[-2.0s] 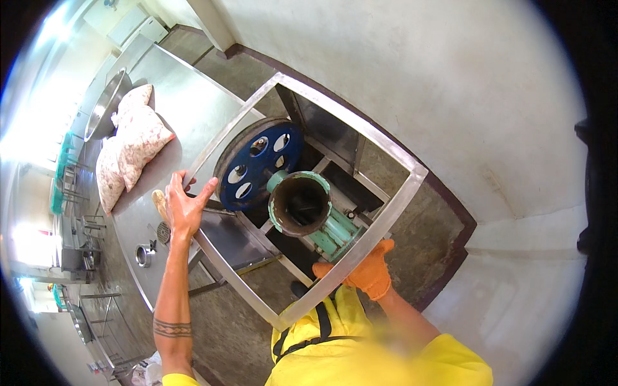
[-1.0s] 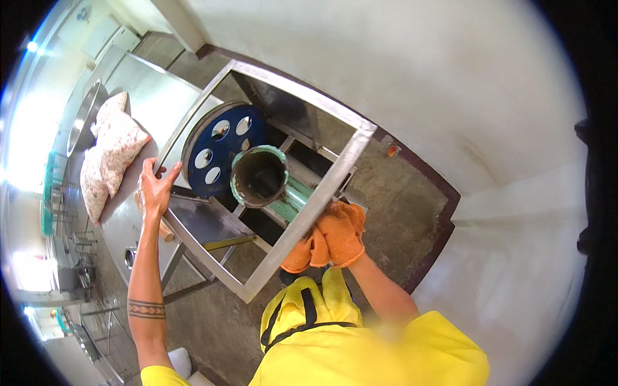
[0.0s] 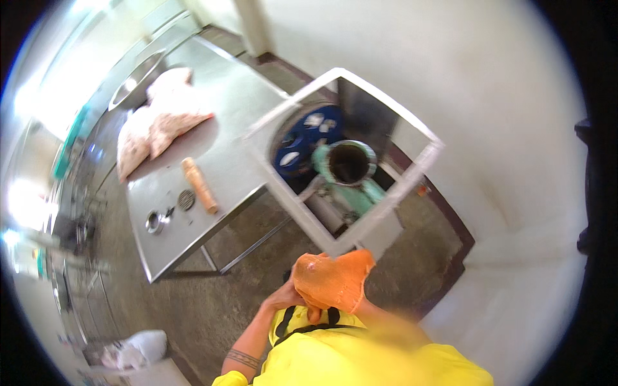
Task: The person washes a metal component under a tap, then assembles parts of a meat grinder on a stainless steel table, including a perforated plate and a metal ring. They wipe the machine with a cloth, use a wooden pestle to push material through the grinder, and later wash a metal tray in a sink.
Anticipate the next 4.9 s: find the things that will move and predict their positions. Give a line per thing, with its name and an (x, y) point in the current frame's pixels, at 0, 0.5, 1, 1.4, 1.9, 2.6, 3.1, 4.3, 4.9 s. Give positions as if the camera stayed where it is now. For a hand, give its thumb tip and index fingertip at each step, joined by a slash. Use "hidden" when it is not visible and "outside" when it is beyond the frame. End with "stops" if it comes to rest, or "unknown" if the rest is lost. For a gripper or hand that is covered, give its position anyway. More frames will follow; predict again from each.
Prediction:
orange cloth: (331, 279) (248, 208) (237, 175) stops
cross-shaped grinder blade: (170, 211) (170, 211) (172, 210) (176, 232) (182, 234) (226, 236) (272, 246) (271, 287) hidden
metal locking ring: (154, 222) (154, 222) (154, 222) (154, 222) (154, 222) (154, 222) (154, 222) (154, 222) (165, 233)
left hand: (312, 293)/(311, 267) (214, 182)/(213, 174) (181, 215)/(179, 207) (190, 236)/(182, 233) (171, 228)/(162, 223) (177, 236)/(173, 233) (264, 241)/(272, 242) (272, 272)/(276, 273) (180, 236)/(174, 238)
right hand: (314, 284)/(316, 280) (224, 228)/(223, 199) (264, 215)/(262, 221) (211, 242)/(214, 239) (200, 248)/(191, 234) (230, 242)/(230, 236) (266, 258)/(271, 250) (388, 222)/(393, 215) (231, 242)/(237, 239)

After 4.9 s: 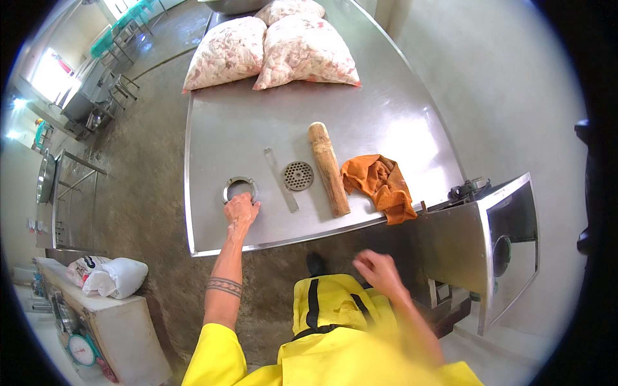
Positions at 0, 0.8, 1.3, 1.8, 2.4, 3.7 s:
cross-shaped grinder blade: hidden hidden (258, 223) (289, 239) (367, 259) (418, 321)
small metal washer: hidden (299, 174) (299, 174) (298, 177) (398, 302) (479, 283)
round perforated grinder plate: (297, 176) (306, 190) (306, 200) stops
metal locking ring: (239, 192) (234, 211) stops
left hand: (258, 204)/(248, 201) (252, 224)/(244, 223) (269, 218)/(263, 208) (288, 241)/(286, 229) (365, 261)/(369, 251) (416, 323)/(420, 316)
right hand: (356, 265)/(361, 261) (311, 201)/(315, 183) (307, 195)/(314, 186) (301, 179)/(305, 168) (396, 301)/(393, 297) (468, 279)/(480, 277)

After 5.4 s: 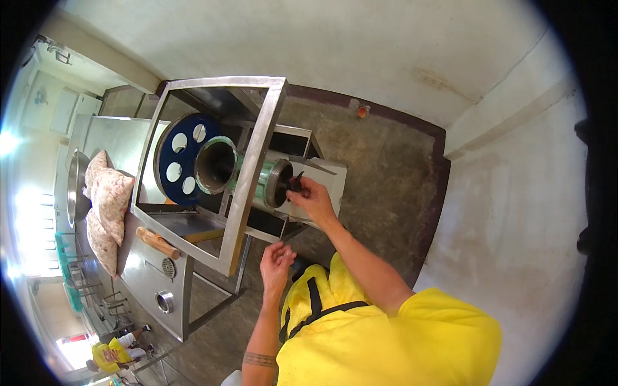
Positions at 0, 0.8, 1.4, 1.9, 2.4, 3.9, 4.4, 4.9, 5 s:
round perforated grinder plate: (169, 267) (169, 267) (169, 267) (169, 267) (172, 262) (271, 259) (300, 195) (290, 182) (288, 183)
left hand: (289, 249)/(283, 243) (271, 322)/(269, 320) (259, 301)/(256, 297) (187, 272)/(180, 272) (187, 263)/(171, 259) (275, 260)/(276, 249) (286, 209)/(276, 197) (274, 196)/(270, 182) (274, 195)/(270, 180)
right hand: (285, 196)/(288, 182) (287, 194)/(290, 174) (290, 189)/(291, 175) (315, 185)/(315, 167) (340, 203)/(340, 199) (288, 255)/(286, 242) (302, 200)/(295, 183) (285, 189)/(284, 172) (282, 190)/(284, 171)

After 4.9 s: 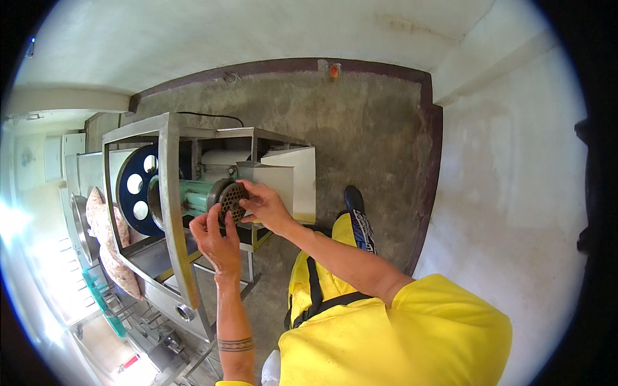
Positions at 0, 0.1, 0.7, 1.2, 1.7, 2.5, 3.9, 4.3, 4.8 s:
left hand: (227, 216)/(217, 205) (227, 214)/(216, 204) (232, 212)/(217, 189) (227, 209)/(217, 193) (226, 210)/(215, 194) (210, 221)/(192, 206) (235, 281)/(221, 272) (204, 315)/(201, 317) (185, 306)/(186, 309)
right hand: (240, 202)/(238, 182) (239, 202)/(237, 181) (237, 201)/(237, 187) (236, 204)/(234, 192) (237, 207)/(235, 196) (235, 208)/(235, 197) (227, 193)/(224, 178) (255, 167)/(250, 155) (254, 163)/(245, 164)

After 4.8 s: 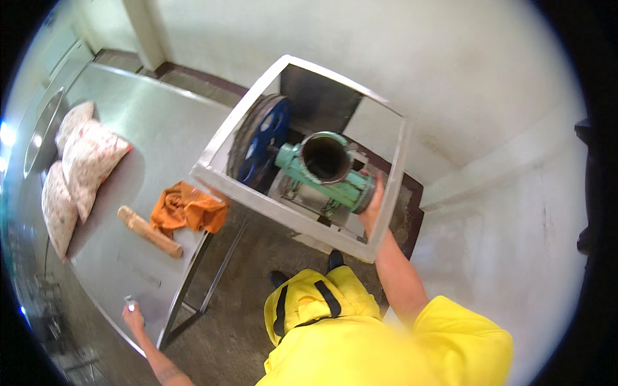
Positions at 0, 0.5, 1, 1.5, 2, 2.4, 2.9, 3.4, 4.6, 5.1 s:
metal locking ring: (130, 304) (310, 293) (394, 233) (362, 196) (365, 193) (359, 201) (361, 201) (362, 197) (364, 201) (370, 194)
left hand: (136, 303)/(135, 307) (308, 300)/(290, 305) (350, 215)/(346, 219) (329, 207)/(341, 201) (347, 209)/(343, 202) (328, 208)/(332, 202) (330, 201)/(332, 197) (333, 201)/(334, 195) (184, 278)/(184, 281) (152, 266)/(147, 272)
right hand: (380, 174)/(362, 173) (363, 222)/(355, 211) (390, 253)/(363, 222) (346, 218)/(366, 183) (349, 204)/(362, 176) (346, 218)/(365, 179) (347, 219)/(362, 192) (353, 206)/(365, 177) (360, 215)/(375, 174) (368, 209)/(375, 178)

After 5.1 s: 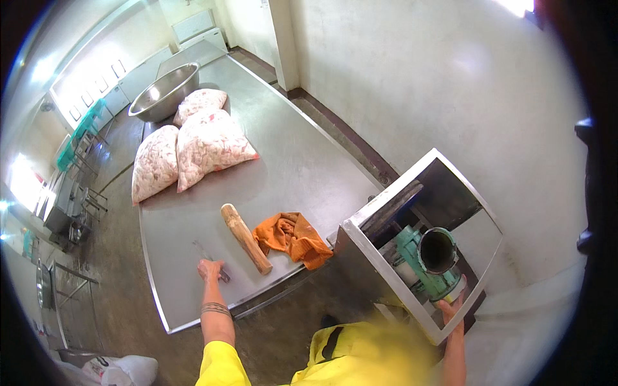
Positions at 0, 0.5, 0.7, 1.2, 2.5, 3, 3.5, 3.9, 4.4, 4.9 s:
flat metal bar: (211, 262) (219, 261) (226, 256) hidden (462, 344) (514, 304) (512, 274) (505, 267) (497, 267) (488, 265)
wooden pestle: (246, 238) (246, 238) (246, 238) (246, 239) (482, 331) (502, 320) (525, 285) (536, 255) (522, 264) (520, 260)
left hand: (222, 264)/(212, 265) (219, 254)/(210, 254) (225, 259)/(217, 258) (256, 239)/(238, 243) (442, 355)/(433, 342) (503, 307)/(491, 308) (500, 272)/(489, 280) (490, 265)/(484, 270) (485, 265)/(474, 274) (474, 261)/(466, 269)
right hand: (444, 303)/(459, 278) (429, 306)/(447, 281) (459, 282)/(444, 284) (463, 275)/(443, 284) (441, 358)/(429, 336) (482, 336)/(487, 319) (507, 307)/(512, 288) (516, 286)/(523, 263) (504, 291)/(506, 273) (501, 288)/(507, 269)

